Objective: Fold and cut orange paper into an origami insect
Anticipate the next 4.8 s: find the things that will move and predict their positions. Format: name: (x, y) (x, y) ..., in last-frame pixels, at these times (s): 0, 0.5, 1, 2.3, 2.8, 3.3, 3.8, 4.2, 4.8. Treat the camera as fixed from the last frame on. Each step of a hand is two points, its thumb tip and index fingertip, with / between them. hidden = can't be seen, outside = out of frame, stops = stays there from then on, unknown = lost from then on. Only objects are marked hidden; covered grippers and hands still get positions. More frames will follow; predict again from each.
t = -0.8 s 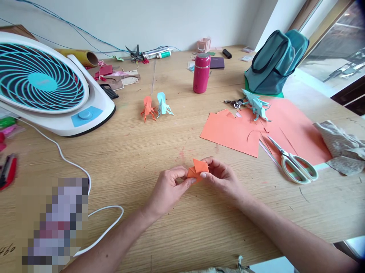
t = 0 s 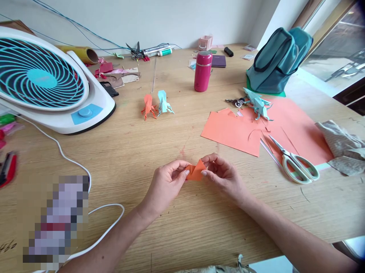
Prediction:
left hand: (190, 171)/(195, 170) (187, 172)/(192, 171) (184, 170)/(189, 174) (191, 171)/(193, 170) (194, 172)/(193, 170) (195, 177)/(195, 173) (195, 179)/(197, 177) (194, 178)/(194, 183) (192, 177)/(190, 183)
right hand: (202, 171)/(201, 164) (203, 175)/(201, 175) (205, 172)/(203, 173) (205, 178)/(198, 179) (207, 173)/(201, 173) (208, 176)/(196, 178) (199, 178)/(202, 180) (196, 181)/(202, 183) (200, 174)/(202, 182)

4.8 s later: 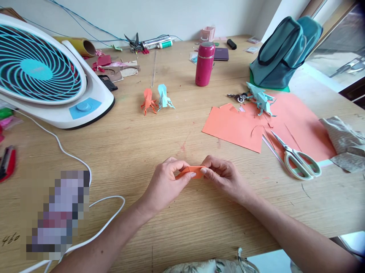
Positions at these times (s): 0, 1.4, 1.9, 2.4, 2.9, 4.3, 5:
folded orange origami paper: (195, 171) (191, 165) (192, 171) (193, 174) (197, 171) (195, 170) (195, 172)
left hand: (192, 173)/(191, 178) (191, 165)/(187, 171) (194, 169)/(195, 173) (190, 174)/(185, 182) (193, 175)/(198, 179) (197, 175)/(194, 180) (196, 173)/(190, 181)
right hand: (201, 170)/(203, 177) (209, 162)/(207, 167) (207, 173)/(199, 170) (205, 176)/(203, 176) (203, 167)/(207, 168) (202, 166)/(204, 160) (202, 166)/(204, 160)

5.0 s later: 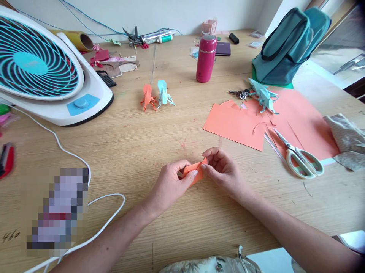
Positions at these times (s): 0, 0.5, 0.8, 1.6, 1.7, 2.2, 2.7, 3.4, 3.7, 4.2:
folded orange origami paper: (195, 170) (195, 170) (195, 171) (196, 171) (196, 172) (190, 165) (180, 163) (193, 167) (197, 173) (204, 164)
left hand: (196, 171)/(191, 179) (196, 171)/(196, 177) (194, 174)/(194, 180) (198, 172)/(196, 177) (198, 173)/(197, 176) (193, 163)/(193, 163) (185, 162)/(191, 153) (193, 161)/(192, 153) (198, 167)/(196, 156) (194, 163)/(200, 150)
right hand: (202, 164)/(205, 158) (197, 171)/(202, 172) (198, 170)/(204, 175) (199, 167)/(206, 175) (201, 164)/(208, 176) (210, 154)/(202, 166) (204, 160)/(200, 171) (203, 167)/(201, 177) (200, 166)/(208, 178) (213, 152)/(217, 167)

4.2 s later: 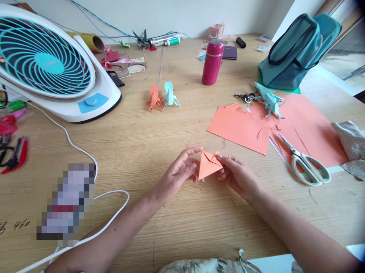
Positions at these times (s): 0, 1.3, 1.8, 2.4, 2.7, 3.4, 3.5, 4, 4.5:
folded orange origami paper: (208, 165) (200, 176) (199, 177) (199, 170) (199, 175) (200, 181) (201, 182) (198, 183) (198, 180)
left hand: (198, 163)/(204, 151) (205, 173)/(199, 163) (210, 179)/(195, 183) (206, 171)/(200, 174) (201, 167)/(194, 170) (203, 171)/(200, 172) (202, 171)/(199, 174) (199, 167)/(198, 174) (197, 164)/(198, 172)
right hand: (217, 153)/(220, 169) (207, 170)/(214, 180) (206, 172)/(213, 180) (199, 177)/(202, 166) (198, 178)/(202, 178) (197, 178)/(204, 183) (197, 178)/(203, 184) (198, 178)/(204, 185) (197, 177)/(202, 182)

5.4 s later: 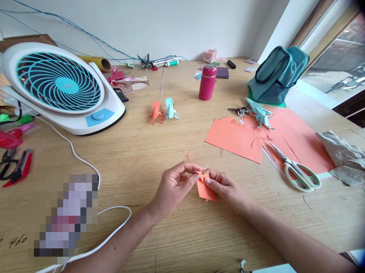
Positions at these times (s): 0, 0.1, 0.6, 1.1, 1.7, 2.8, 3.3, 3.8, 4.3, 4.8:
left hand: (199, 175)/(202, 172) (200, 176)/(201, 174) (202, 179)/(199, 180) (204, 185)/(199, 187) (203, 186)/(199, 187) (198, 179)/(201, 182) (201, 181)/(202, 181) (204, 182)/(199, 184) (199, 174)/(197, 178) (200, 179)/(198, 183)
right hand: (204, 178)/(203, 187) (203, 179)/(203, 188) (204, 178)/(199, 187) (204, 179)/(199, 187) (203, 180)/(200, 188) (206, 175)/(202, 182) (206, 176)/(200, 181) (204, 178)/(199, 184) (206, 174)/(202, 180) (202, 181)/(197, 178)

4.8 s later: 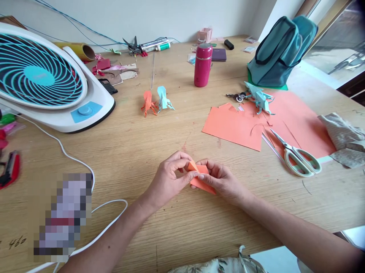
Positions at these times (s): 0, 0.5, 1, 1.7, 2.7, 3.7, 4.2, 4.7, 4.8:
left hand: (197, 171)/(195, 175) (196, 174)/(198, 173) (194, 170)/(193, 173) (196, 173)/(196, 162) (199, 174)/(201, 167) (200, 175)/(206, 168) (197, 175)/(203, 168) (195, 174)/(201, 168) (194, 174)/(200, 167)
right hand: (199, 174)/(193, 170) (202, 169)/(194, 167) (202, 168)/(197, 164) (196, 179)/(198, 179) (198, 180)/(202, 181) (198, 183)/(203, 183) stops

